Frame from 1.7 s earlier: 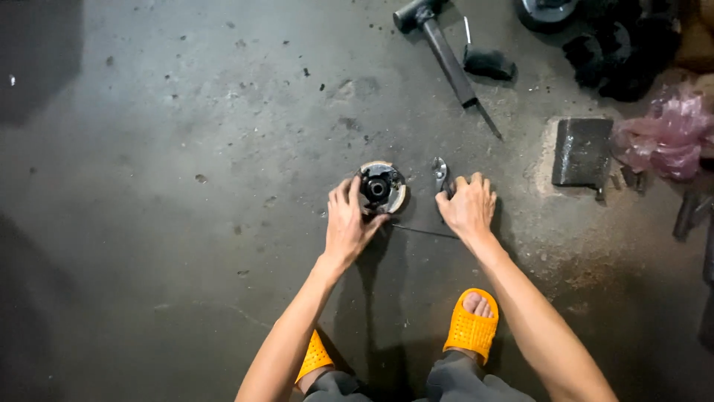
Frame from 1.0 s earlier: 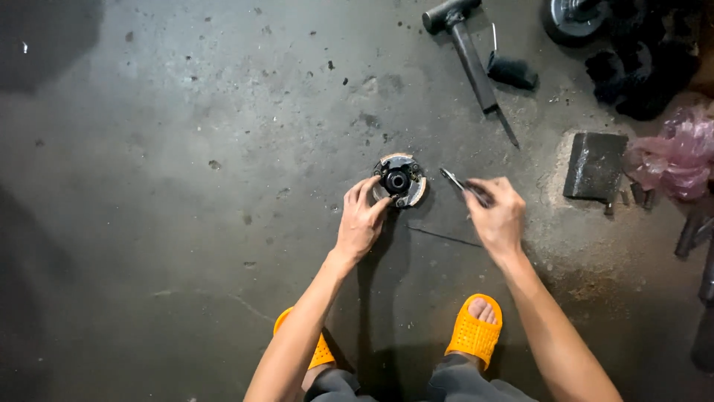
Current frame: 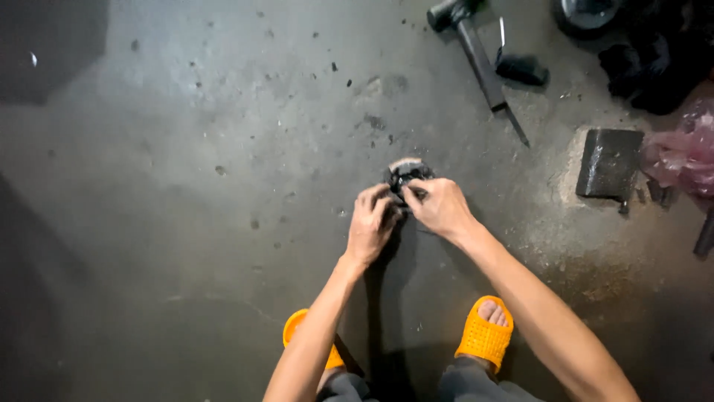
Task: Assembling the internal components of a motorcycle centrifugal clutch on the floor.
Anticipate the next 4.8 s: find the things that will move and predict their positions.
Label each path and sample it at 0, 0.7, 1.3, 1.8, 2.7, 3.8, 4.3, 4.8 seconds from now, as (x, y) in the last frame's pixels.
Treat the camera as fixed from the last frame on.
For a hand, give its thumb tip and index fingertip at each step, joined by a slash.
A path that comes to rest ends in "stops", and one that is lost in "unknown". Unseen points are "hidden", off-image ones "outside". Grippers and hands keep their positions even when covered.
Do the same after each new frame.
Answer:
round centrifugal clutch assembly: (408, 179) (408, 192) (412, 192) (410, 195) (405, 193) (396, 178) stops
black-handled pliers: (417, 194) (453, 184) (491, 221) (491, 221) (491, 221) (401, 172) (430, 148) (427, 175)
thin metal hook rod: (448, 240) (448, 240) (451, 239) (435, 234) (435, 255) (425, 239) (425, 239) (432, 244)
left hand: (399, 215)/(393, 204) (395, 220)/(390, 205) (409, 225)/(394, 194) (405, 229)/(389, 180) (396, 221)/(390, 174) (401, 209)/(369, 166) stops
right hand: (409, 188)/(412, 192) (449, 187)/(456, 209) (454, 255)/(458, 251) (443, 245)/(433, 238) (443, 262)/(444, 259) (398, 178)/(394, 183) (440, 167)/(441, 183) (437, 258)/(442, 255)

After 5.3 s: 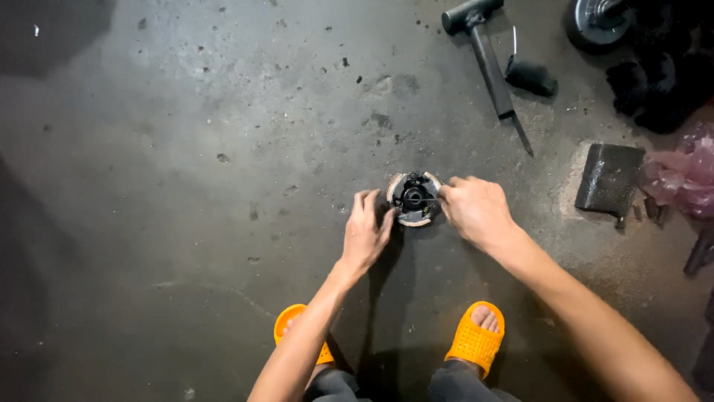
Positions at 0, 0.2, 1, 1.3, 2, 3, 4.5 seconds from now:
round centrifugal clutch assembly: (414, 199) (408, 198) (410, 201) (416, 211) (429, 208) (428, 209) (420, 211)
black-handled pliers: (491, 221) (491, 221) (491, 221) (491, 221) (511, 234) (510, 214) (502, 237)
thin metal hook rod: (437, 200) (435, 201) (428, 204) (431, 222) (438, 262) (438, 262) hidden
left hand: (396, 213)/(381, 191) (403, 210)/(385, 190) (397, 211)/(387, 194) (387, 206)/(392, 189) (417, 234)/(411, 212) (407, 223)/(410, 221) (408, 219)/(400, 194)
right hand: (446, 197)/(445, 198) (428, 187)/(429, 191) (435, 204)/(434, 203) (450, 271)/(448, 266) (472, 236)/(482, 235) (459, 198)/(451, 204) (439, 207)/(443, 210)

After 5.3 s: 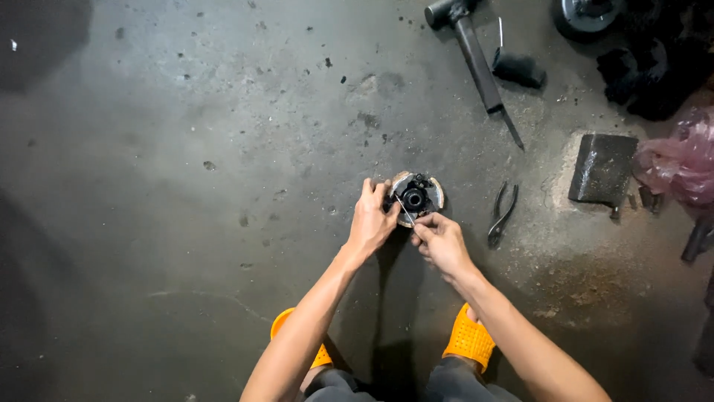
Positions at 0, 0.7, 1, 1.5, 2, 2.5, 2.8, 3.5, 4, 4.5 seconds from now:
round centrifugal clutch assembly: (416, 199) (406, 209) (414, 214) (415, 205) (412, 222) (417, 184) (424, 215) (414, 205) stops
thin metal hook rod: (412, 221) hidden hidden hidden hidden hidden (449, 178) (431, 200) (429, 207) (423, 224)
left hand: (398, 207)/(391, 185) (395, 211)/(390, 200) (406, 213)/(396, 199) (401, 209)/(393, 204) (393, 209)/(394, 203) (397, 205)/(392, 200) (413, 229)/(420, 189) (413, 244)/(394, 211) (401, 215)/(390, 189) (397, 210)/(389, 194)
right hand: (419, 226)/(415, 224) (416, 212)/(421, 211) (407, 213)/(411, 204) (391, 200)/(396, 194) (391, 196)/(395, 194) (377, 173)/(378, 168) (462, 184)/(460, 180) (440, 201)/(448, 206) (436, 211)/(440, 210) (427, 232)/(424, 232)

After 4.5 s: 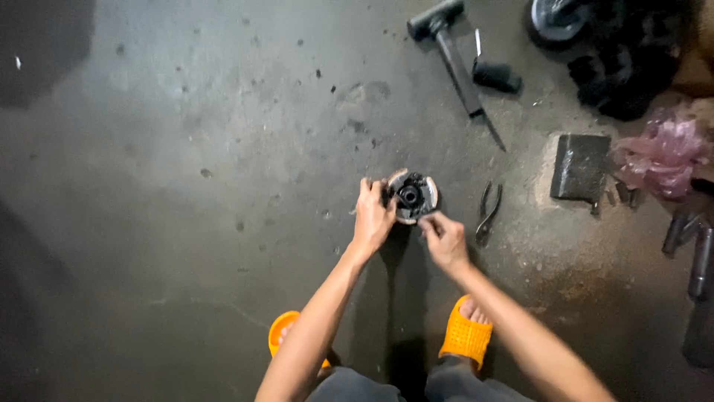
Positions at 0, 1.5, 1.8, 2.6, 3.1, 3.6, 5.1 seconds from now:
round centrifugal clutch assembly: (412, 197) (411, 203) (409, 203) (407, 196) (405, 215) (396, 200) (410, 192)
black-handled pliers: (488, 216) (488, 216) (488, 216) (488, 216) (488, 216) (488, 216) (463, 185)
thin metal hook rod: (419, 218) (408, 217) (413, 215) hidden hidden (483, 155) (483, 155)
left hand: (394, 203)/(386, 189) (395, 205)/(386, 190) (395, 208)/(385, 189) (389, 205)/(383, 192) (395, 199)/(387, 191) (377, 190)/(373, 186) (392, 205)/(414, 172)
right hand: (423, 224)/(421, 224) (414, 224)/(413, 225) (419, 222)/(419, 220) (413, 219)/(412, 216) (382, 185)/(389, 190) (480, 216)/(520, 214) (463, 174)/(451, 180)

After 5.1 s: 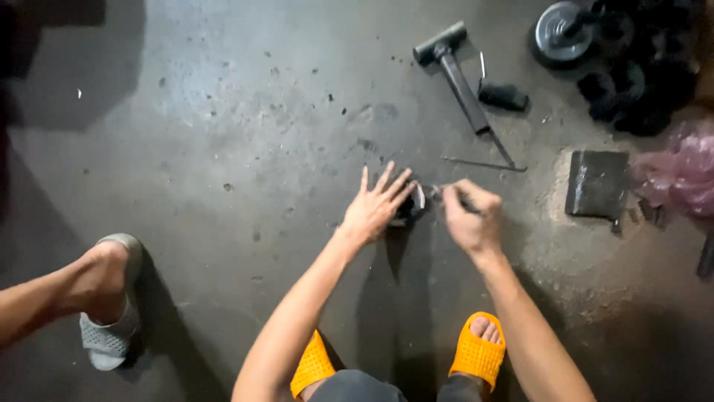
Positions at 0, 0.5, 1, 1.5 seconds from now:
black-handled pliers: (455, 198) (436, 193) (453, 184) (461, 218)
left hand: (389, 215)/(410, 184) (414, 223)/(376, 174) (401, 229)/(387, 171) (408, 221)/(380, 181)
right hand: (451, 186)/(440, 192) (429, 175)/(416, 187) (453, 168)/(437, 169) (458, 206)/(463, 225)

